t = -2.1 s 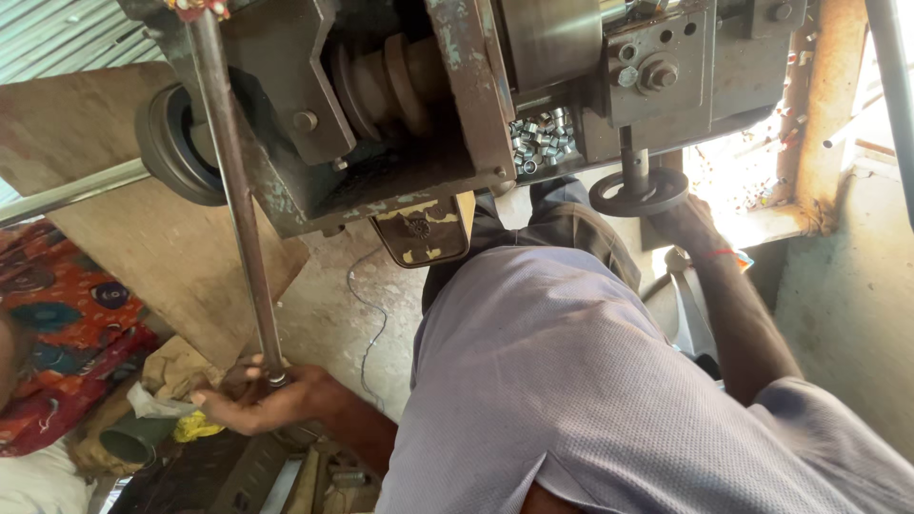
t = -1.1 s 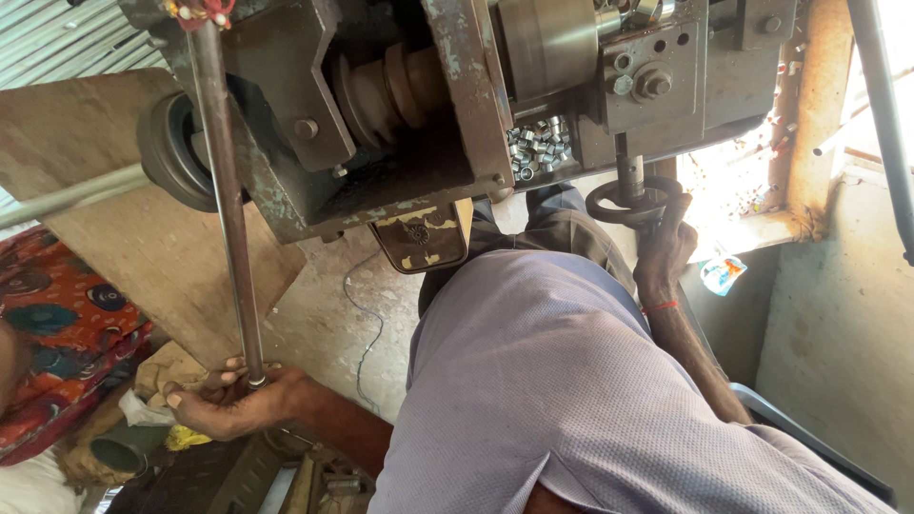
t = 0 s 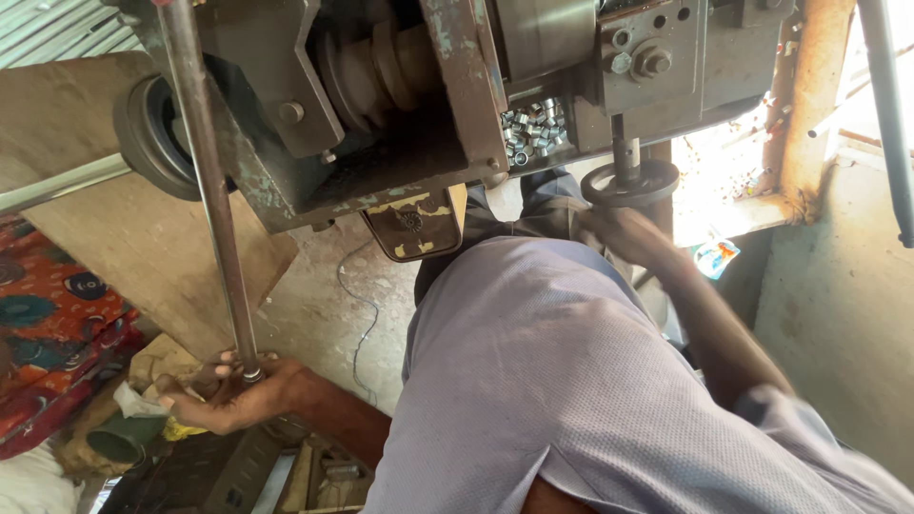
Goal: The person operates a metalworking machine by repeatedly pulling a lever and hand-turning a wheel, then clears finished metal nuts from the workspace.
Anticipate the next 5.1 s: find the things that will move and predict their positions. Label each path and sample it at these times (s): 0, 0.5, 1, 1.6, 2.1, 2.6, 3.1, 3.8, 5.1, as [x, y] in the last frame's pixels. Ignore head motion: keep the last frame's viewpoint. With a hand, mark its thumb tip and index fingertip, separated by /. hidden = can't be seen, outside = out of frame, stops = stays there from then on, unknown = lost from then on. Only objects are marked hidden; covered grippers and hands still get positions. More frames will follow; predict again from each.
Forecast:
long steel lever: [213, 187] [216, 190] [207, 196] [196, 209] [206, 191] [222, 196] [211, 195] stops
left hand: [177, 400]/[165, 372] [190, 386]/[159, 372] [215, 358]/[164, 390] [205, 365]/[162, 391] [210, 360]/[158, 395] [242, 362]/[194, 395] [162, 404]/[159, 369] [161, 399]/[175, 371] [164, 402]/[154, 369]
right hand: [600, 222]/[594, 217] [601, 207]/[598, 201] [641, 196]/[619, 205] [721, 179]/[676, 217] [636, 184]/[631, 188] [605, 184]/[615, 165] [628, 186]/[624, 176] [695, 176]/[644, 198] [588, 206]/[593, 189]

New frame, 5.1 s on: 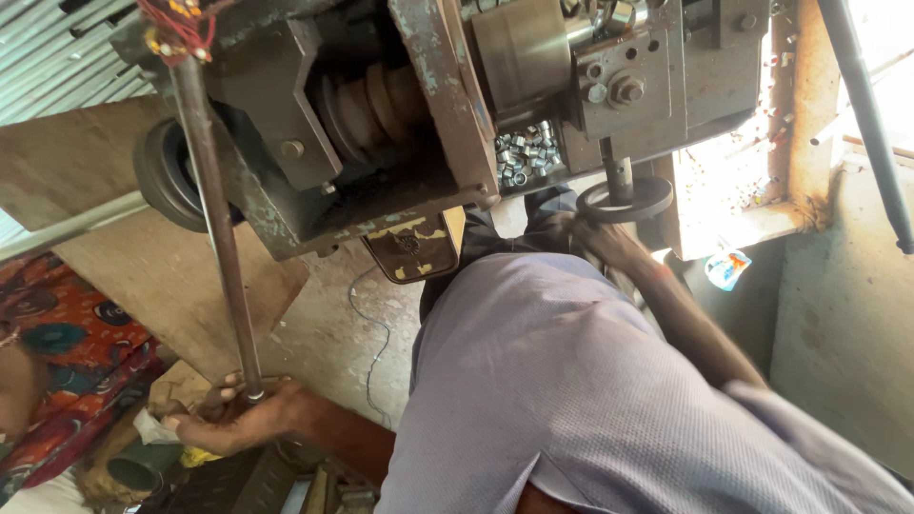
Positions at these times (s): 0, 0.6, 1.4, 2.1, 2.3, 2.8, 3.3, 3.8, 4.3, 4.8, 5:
left hand: [179, 426]/[170, 394] [175, 422]/[179, 391] [185, 434]/[173, 402] [188, 427]/[192, 395] [179, 425]/[179, 393] [184, 423]/[191, 394] [175, 423]/[183, 391] stops
right hand: [589, 222]/[594, 205] [659, 201]/[629, 209] [589, 214]/[587, 207] [597, 216]/[615, 208] [616, 215]/[618, 192] [669, 202]/[629, 220] [689, 200]/[651, 233] [647, 229]/[623, 225] [603, 214]/[600, 199] [597, 214]/[595, 211] [670, 198]/[636, 204]

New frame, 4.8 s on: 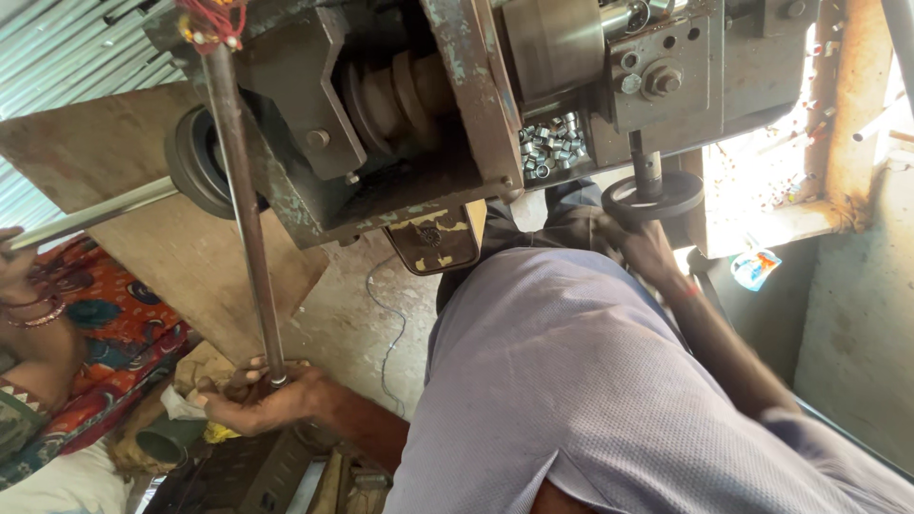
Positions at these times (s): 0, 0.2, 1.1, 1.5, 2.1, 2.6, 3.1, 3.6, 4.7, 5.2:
left hand: [201, 405]/[203, 372] [202, 403]/[203, 374] [202, 400]/[200, 372] [262, 375]/[223, 400] [202, 409]/[211, 374] [203, 402]/[203, 372] stops
right hand: [621, 209]/[619, 206] [700, 195]/[662, 199] [674, 199]/[671, 195] [629, 189]/[641, 183] [625, 217]/[618, 207] [715, 190]/[662, 207] [648, 198]/[633, 211] [621, 231]/[618, 230] [704, 197]/[666, 205] [722, 195]/[678, 227]

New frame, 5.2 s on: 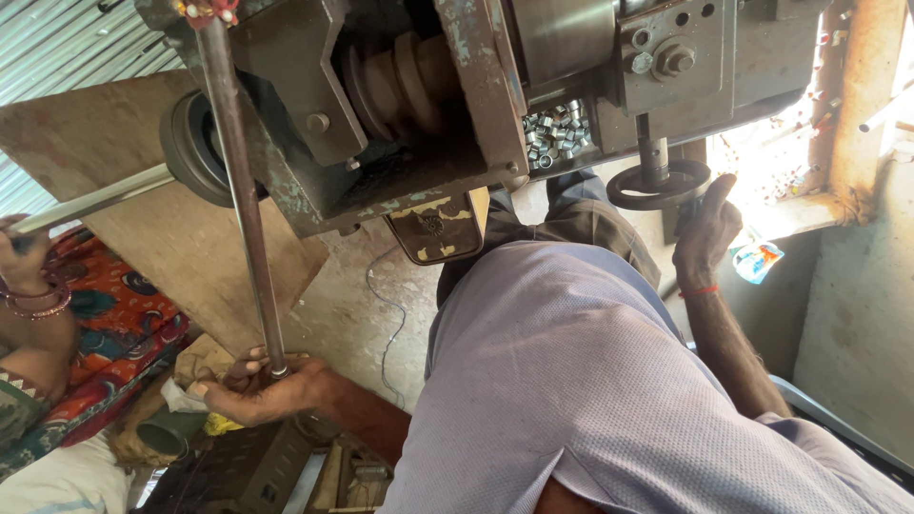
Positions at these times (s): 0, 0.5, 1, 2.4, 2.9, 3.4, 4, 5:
left hand: [203, 394]/[206, 367] [203, 392]/[204, 367] [204, 395]/[205, 365] [203, 392]/[206, 366] [208, 394]/[208, 362] [202, 395]/[220, 372] [226, 370]/[206, 370] [205, 395]/[202, 365]
right hand: [728, 185]/[683, 218] [670, 202]/[658, 199] [616, 202]/[621, 196] [608, 200]/[613, 205] [639, 211]/[639, 200] [661, 194]/[662, 172] [724, 184]/[672, 197] [635, 224]/[627, 224]

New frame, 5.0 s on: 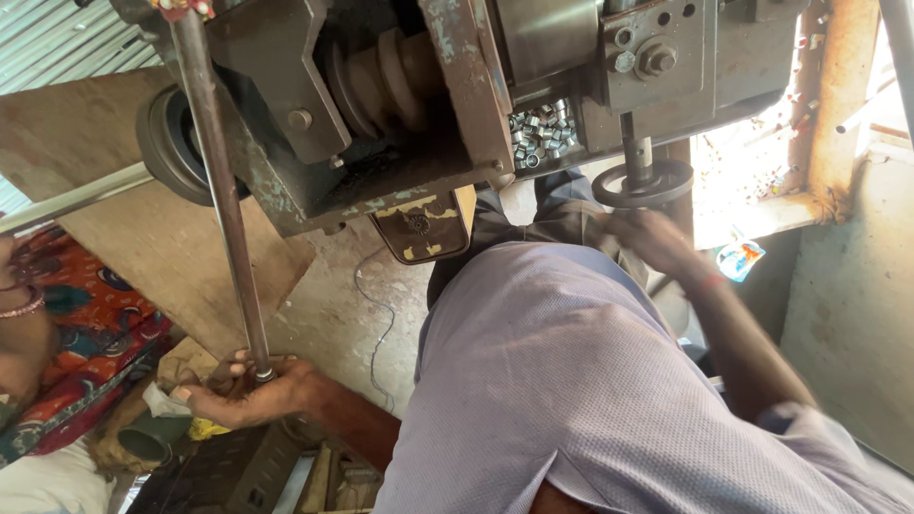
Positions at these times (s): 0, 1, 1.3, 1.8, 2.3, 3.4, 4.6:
left hand: [187, 399]/[184, 368] [187, 395]/[189, 367] [178, 395]/[186, 365] [177, 400]/[201, 375] [259, 367]/[205, 396] [184, 397]/[191, 369] [264, 358]/[219, 392]
right hand: [621, 223]/[613, 223] [667, 183]/[642, 210] [713, 175]/[663, 178] [600, 190]/[611, 198] [629, 192]/[630, 173] [703, 178]/[656, 187] [621, 185]/[628, 178]

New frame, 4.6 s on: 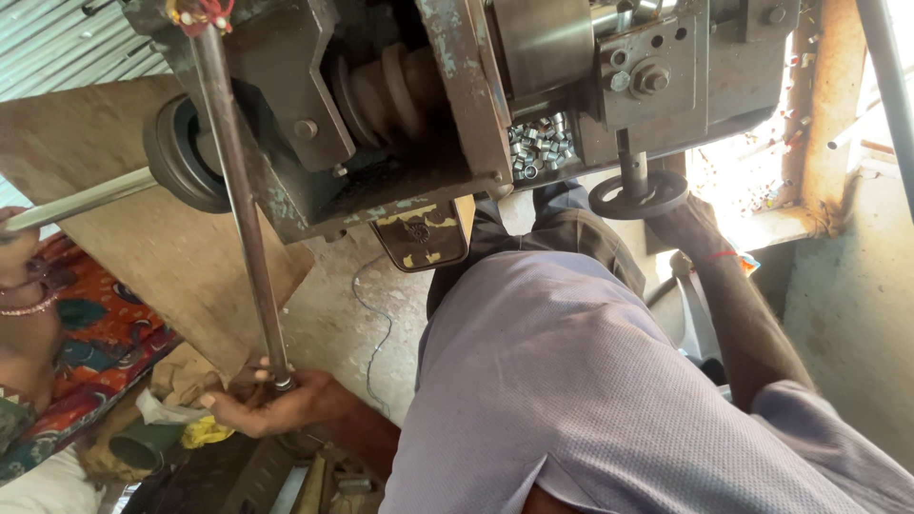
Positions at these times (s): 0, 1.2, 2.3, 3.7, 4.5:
left hand: [263, 364]/[217, 397] [180, 401]/[208, 378] [189, 409]/[186, 373] [184, 395]/[196, 374] [181, 401]/[193, 375]
right hand: [618, 197]/[624, 190] [706, 191]/[658, 221] [608, 209]/[626, 204] [604, 207]/[605, 213] [604, 205]/[605, 201]

